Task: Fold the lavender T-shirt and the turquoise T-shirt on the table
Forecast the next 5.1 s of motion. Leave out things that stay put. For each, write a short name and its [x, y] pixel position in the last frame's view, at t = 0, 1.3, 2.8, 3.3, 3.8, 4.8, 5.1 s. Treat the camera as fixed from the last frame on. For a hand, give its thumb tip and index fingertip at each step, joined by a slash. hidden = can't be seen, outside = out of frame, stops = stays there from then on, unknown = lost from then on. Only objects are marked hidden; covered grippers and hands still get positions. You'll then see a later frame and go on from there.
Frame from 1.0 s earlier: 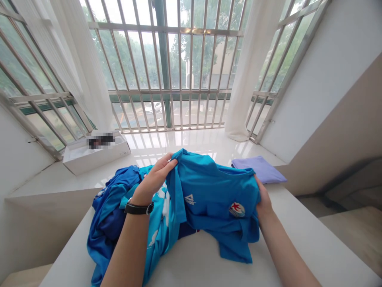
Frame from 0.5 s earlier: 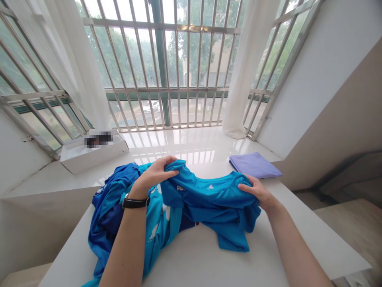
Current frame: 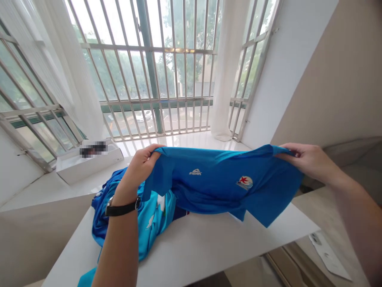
turquoise T-shirt with chest logos: [218, 185] [228, 206] [212, 216] [214, 214] [216, 222] [208, 215] [208, 215]
left hand: [162, 150]/[167, 148] [135, 163]/[139, 159] [169, 241]/[173, 239] [170, 235]/[174, 237] [158, 229]/[156, 220] [177, 183]/[182, 178] [177, 180]/[181, 178]
right hand: [278, 150]/[279, 151] [305, 144]/[305, 140] unknown

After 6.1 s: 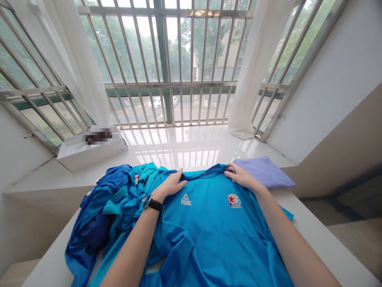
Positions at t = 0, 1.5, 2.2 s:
right hand: [224, 172]/[223, 167] [256, 190]/[259, 186] [255, 194]/[256, 187]

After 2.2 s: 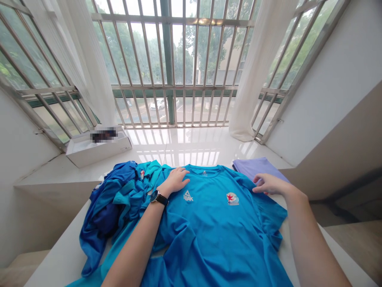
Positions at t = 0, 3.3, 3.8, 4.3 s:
turquoise T-shirt with chest logos: [215, 231] [220, 250] [220, 249] [217, 238]
left hand: [188, 180]/[190, 173] [157, 187]/[156, 187] [141, 182]/[148, 168] [170, 180]/[171, 174]

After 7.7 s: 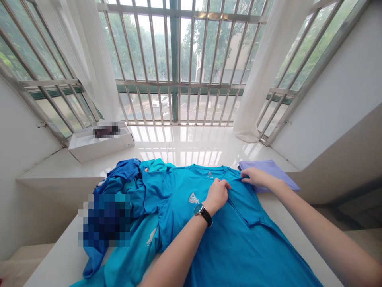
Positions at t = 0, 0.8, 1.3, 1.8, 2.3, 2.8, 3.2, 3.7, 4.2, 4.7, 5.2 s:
left hand: [224, 186]/[230, 188] [237, 194]/[234, 183] [239, 198]/[235, 187] [241, 198]/[235, 187] [238, 197]/[232, 185] [238, 198]/[234, 184] [236, 199]/[232, 186] [219, 180]/[219, 173] [165, 199]/[166, 191] [175, 199]/[172, 194] [163, 196]/[168, 192]
right hand: [243, 180]/[242, 180] [245, 174]/[248, 177] [246, 173]/[247, 175] [248, 174]/[250, 176] [245, 175]/[247, 175] [249, 173]/[251, 176] [249, 174]/[250, 175] [245, 170]/[244, 165] [204, 182]/[202, 182] [203, 184]/[201, 184] [203, 185]/[201, 186]

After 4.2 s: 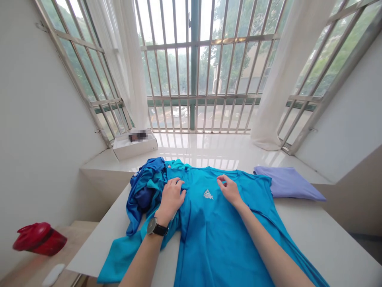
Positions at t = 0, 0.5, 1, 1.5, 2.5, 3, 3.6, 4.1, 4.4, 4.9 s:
turquoise T-shirt with chest logos: [228, 226] [228, 222] [228, 224] [229, 224] [231, 226] [230, 226] [226, 221] stops
left hand: [184, 189]/[185, 183] [193, 191]/[190, 187] [183, 186]/[187, 184] [181, 185]/[177, 177] [203, 177]/[205, 167] [200, 173]/[204, 170] [197, 171]/[197, 173] [188, 165]/[189, 168] [189, 164]/[189, 168] [193, 168]/[193, 170]
right hand: [218, 180]/[216, 180] [217, 181]/[216, 182] [217, 182]/[216, 183] [217, 182]/[215, 183] [217, 181]/[215, 183] [210, 188]/[209, 186] [207, 189]/[208, 189] [204, 190]/[209, 195] [204, 190]/[208, 195] [205, 189]/[206, 191]

